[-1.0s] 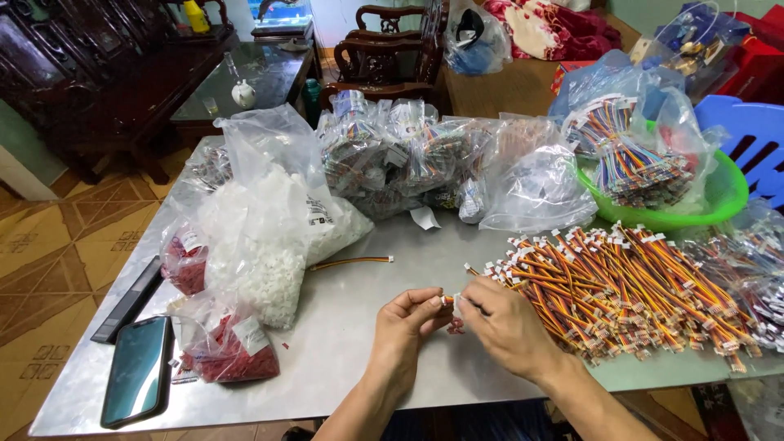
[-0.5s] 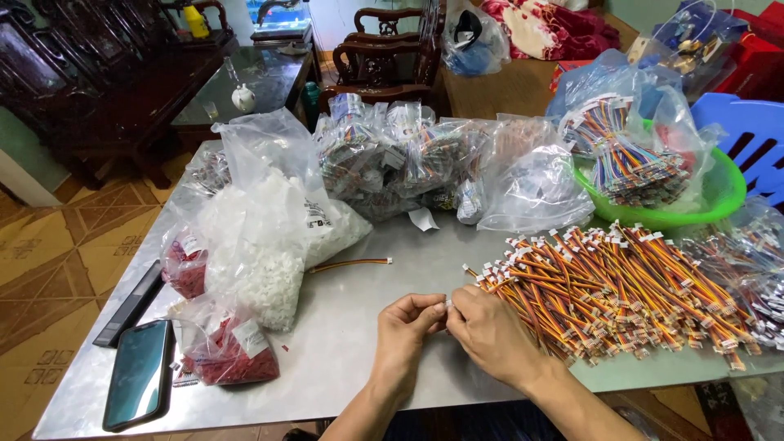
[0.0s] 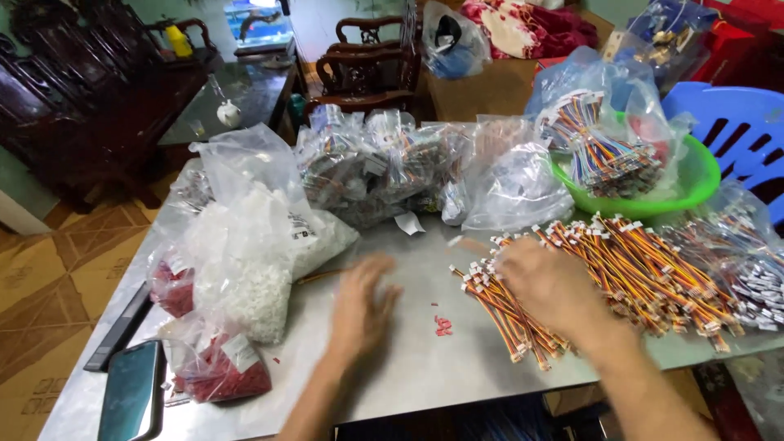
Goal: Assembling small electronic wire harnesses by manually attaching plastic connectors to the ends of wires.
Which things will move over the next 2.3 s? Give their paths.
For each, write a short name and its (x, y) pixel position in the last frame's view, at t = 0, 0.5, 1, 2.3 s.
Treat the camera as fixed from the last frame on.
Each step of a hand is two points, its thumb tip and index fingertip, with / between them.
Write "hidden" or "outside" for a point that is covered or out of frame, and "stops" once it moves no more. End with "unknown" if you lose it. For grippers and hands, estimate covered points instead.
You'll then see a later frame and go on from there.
orange wire harness with white connectors: (488, 251) (458, 300) (468, 298) (456, 316)
orange wire harness with white connectors: (321, 276) (359, 285) hidden hidden
left hand: (398, 288)/(393, 265) (381, 290)/(377, 281) (371, 288)/(379, 262) (434, 306)/(437, 297)
right hand: (508, 270)/(505, 268) (448, 312)/(439, 300) (480, 306)/(458, 295) (446, 312)/(430, 301)

